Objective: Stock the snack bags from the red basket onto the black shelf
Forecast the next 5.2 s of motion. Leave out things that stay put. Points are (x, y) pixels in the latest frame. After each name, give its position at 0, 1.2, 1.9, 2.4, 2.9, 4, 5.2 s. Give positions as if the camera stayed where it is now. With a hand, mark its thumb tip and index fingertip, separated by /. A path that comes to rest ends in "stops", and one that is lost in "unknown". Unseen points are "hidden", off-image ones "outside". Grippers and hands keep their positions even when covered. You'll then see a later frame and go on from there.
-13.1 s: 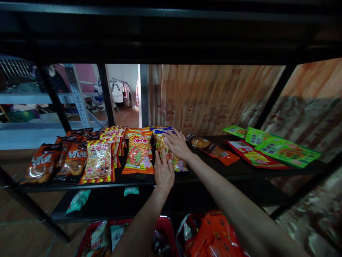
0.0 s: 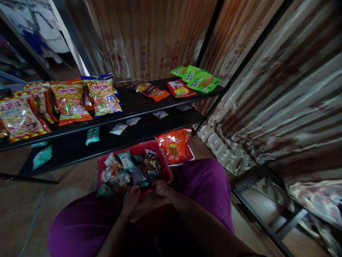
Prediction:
dark brown potato slice packet: (152, 160) (155, 159) (156, 153) (150, 156) (148, 150) (152, 139) (147, 138)
left hand: (138, 191)/(140, 188) (142, 187)/(146, 183) (153, 165)/(156, 163) (143, 159)/(142, 160) (143, 151)/(142, 152) (143, 131)/(142, 134) (142, 143)/(143, 140)
right hand: (151, 185)/(151, 183) (154, 167)/(154, 167) unknown

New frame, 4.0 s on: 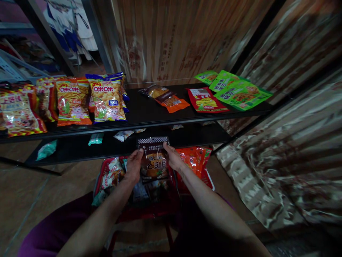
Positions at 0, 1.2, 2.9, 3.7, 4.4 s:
dark brown potato slice packet: (154, 160) (149, 156) (152, 149) (151, 155) (151, 153)
left hand: (144, 149)/(144, 151) (141, 163)/(143, 159) (142, 159)/(143, 158) unknown
right hand: (163, 143)/(161, 148) (162, 154)/(160, 154) (168, 153)/(165, 153) (160, 173)/(160, 169) (162, 172)/(161, 171)

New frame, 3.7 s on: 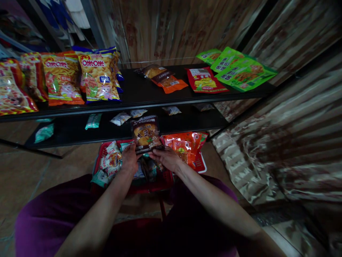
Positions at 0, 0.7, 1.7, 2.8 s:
dark brown potato slice packet: (146, 135) (146, 133) (148, 137) (148, 147)
right hand: (154, 151)/(155, 148) (156, 150)/(155, 149) (159, 140)/(159, 139) (162, 130)/(161, 131)

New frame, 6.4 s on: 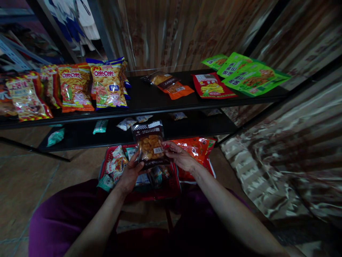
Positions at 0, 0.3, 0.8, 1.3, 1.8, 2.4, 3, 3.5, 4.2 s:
dark brown potato slice packet: (150, 144) (150, 146) (151, 146) (147, 148) (157, 144) (159, 144) (156, 134) (156, 117) (149, 112)
left hand: (145, 162)/(140, 150) (143, 162)/(142, 152) (144, 160)/(143, 152) (143, 157)/(141, 149) (171, 168)/(162, 152) unknown
right hand: (167, 155)/(164, 145) (166, 156)/(164, 146) (167, 155)/(165, 144) (164, 156)/(161, 147) (159, 159)/(156, 147) (169, 145)/(162, 140) (167, 149)/(161, 139) (168, 128)/(163, 121) (174, 80)/(170, 78)

